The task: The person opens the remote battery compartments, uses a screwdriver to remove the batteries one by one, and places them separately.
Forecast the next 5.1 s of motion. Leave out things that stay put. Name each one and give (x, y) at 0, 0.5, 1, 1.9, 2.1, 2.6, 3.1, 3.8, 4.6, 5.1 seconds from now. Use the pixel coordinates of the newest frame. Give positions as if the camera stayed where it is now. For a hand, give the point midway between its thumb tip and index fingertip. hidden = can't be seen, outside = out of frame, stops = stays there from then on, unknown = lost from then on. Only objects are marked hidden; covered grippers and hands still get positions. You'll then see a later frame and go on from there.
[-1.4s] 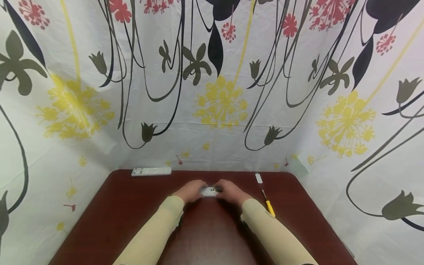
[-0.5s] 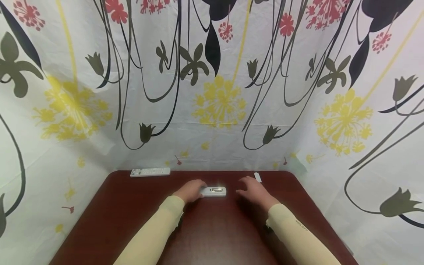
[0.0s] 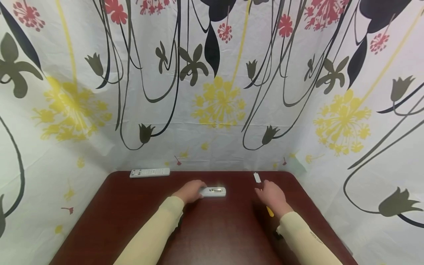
yellow-handled screwdriver: (268, 208) (266, 202) (266, 201) (260, 195) (258, 195) (240, 191) (229, 190) (228, 189) (227, 187) (230, 185)
right hand: (264, 190) (268, 197) (270, 202) (265, 197) (261, 196) (241, 193) (236, 192) (233, 190) (229, 186) (236, 189)

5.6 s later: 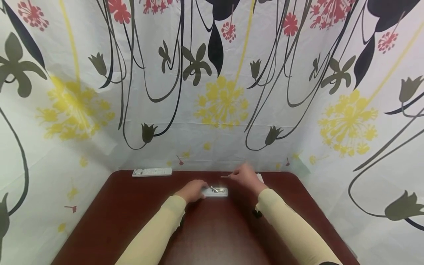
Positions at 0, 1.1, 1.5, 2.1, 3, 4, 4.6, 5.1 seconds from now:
yellow-handled screwdriver: (233, 177) (229, 183) (234, 187) (232, 189) (232, 188) hidden (230, 187) (227, 180)
small black and gold battery: (213, 188) (184, 172) stops
small black and gold battery: (220, 191) (220, 191) (220, 191) (220, 191) (220, 191) (220, 191) (220, 190) (212, 179)
right hand: (237, 181) (231, 188) (240, 192) (240, 192) (239, 191) (229, 185) (235, 187) (234, 184)

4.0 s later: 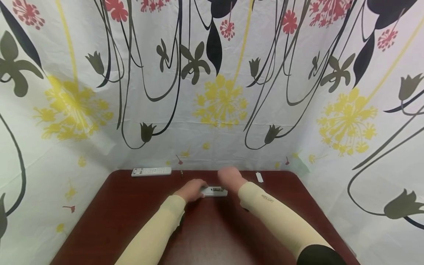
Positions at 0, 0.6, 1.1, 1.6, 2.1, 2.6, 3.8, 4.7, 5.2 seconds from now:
yellow-handled screwdriver: hidden (229, 186) (226, 179) (228, 180) (232, 179) (232, 181) (254, 194) (262, 202) (264, 205)
small black and gold battery: (219, 190) (219, 189) (211, 178) (116, 174) stops
right hand: (229, 184) (234, 187) (234, 183) (231, 185) (234, 183) (234, 184) (255, 191) (263, 199) (266, 202)

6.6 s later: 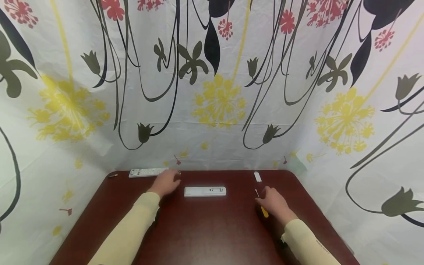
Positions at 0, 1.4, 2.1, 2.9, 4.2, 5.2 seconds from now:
white remote control: (148, 172) (151, 175) (152, 176) (174, 177) (209, 191) (211, 191)
left hand: (183, 178) (157, 175) (160, 175) (181, 176) (213, 193) (214, 194)
right hand: (264, 198) (261, 202) (260, 205) (247, 199) (218, 192) (218, 192)

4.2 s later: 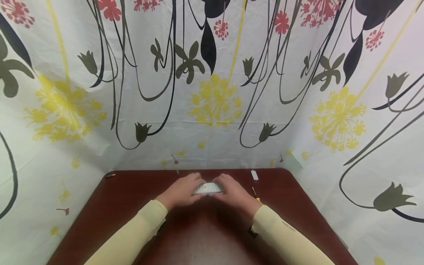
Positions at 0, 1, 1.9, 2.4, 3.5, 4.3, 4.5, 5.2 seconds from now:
white remote control: (206, 188) (208, 189) (207, 190) (208, 190) (207, 192) (205, 197) stops
left hand: (210, 191) (211, 192) (209, 193) (206, 193) (206, 198) stops
right hand: (215, 189) (215, 190) (216, 191) (216, 191) (217, 194) (218, 194) (216, 195) (213, 199)

